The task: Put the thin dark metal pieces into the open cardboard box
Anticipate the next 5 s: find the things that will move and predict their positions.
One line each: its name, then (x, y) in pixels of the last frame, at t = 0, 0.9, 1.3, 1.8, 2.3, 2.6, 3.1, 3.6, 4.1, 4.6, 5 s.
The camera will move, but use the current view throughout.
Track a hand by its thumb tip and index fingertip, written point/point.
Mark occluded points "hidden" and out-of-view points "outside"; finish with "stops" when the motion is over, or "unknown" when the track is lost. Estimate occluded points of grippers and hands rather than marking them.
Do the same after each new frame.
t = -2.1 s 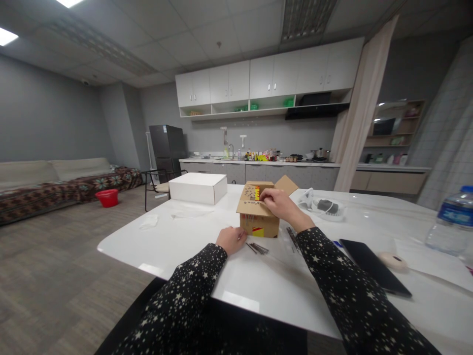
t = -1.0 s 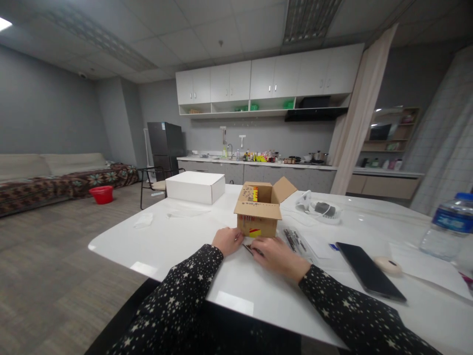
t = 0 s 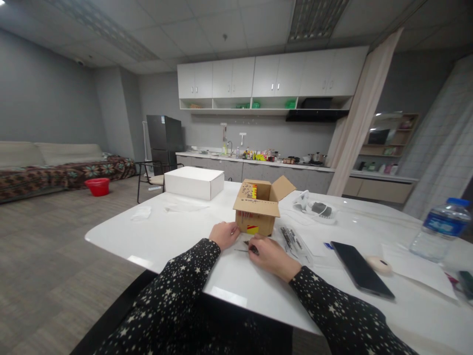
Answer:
thin dark metal piece: (251, 248) (248, 247) (253, 242) (262, 235) (263, 236) (262, 235) (261, 237) (264, 226) (273, 183) (267, 188) (265, 191)
right hand: (253, 251)/(251, 254) (253, 249)/(253, 253) (256, 242)/(254, 246) (266, 231)/(262, 230) (267, 237)/(262, 235) (268, 234)/(262, 230) (264, 234)/(259, 234) (270, 224)/(266, 225) (273, 182)/(273, 181) (268, 185)/(268, 185) (267, 187)/(266, 187)

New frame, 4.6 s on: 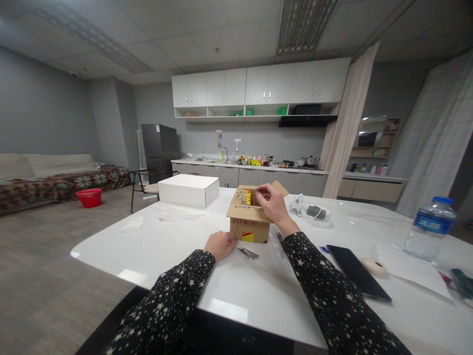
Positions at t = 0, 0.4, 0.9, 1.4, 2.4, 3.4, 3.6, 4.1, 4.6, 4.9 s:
thin dark metal piece: (256, 195) (255, 198) (253, 199) (250, 201) (249, 204) (251, 208) (251, 208) (251, 209) hidden hidden
right hand: (257, 193)/(257, 192) (256, 195)/(255, 195) (254, 197)/(254, 196) (253, 199)/(251, 198) (253, 204)/(250, 200) (255, 204)/(250, 207) (255, 204)/(251, 207) (255, 205)/(252, 209) (254, 206)/(251, 210) (256, 201)/(250, 201)

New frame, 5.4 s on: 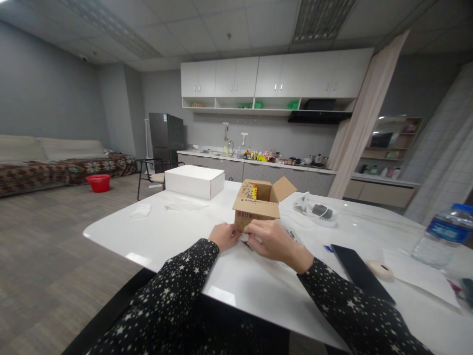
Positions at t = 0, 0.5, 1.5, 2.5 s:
right hand: (252, 234)/(248, 238) (263, 244)/(257, 244) (261, 251)/(253, 252) (258, 248)/(255, 251)

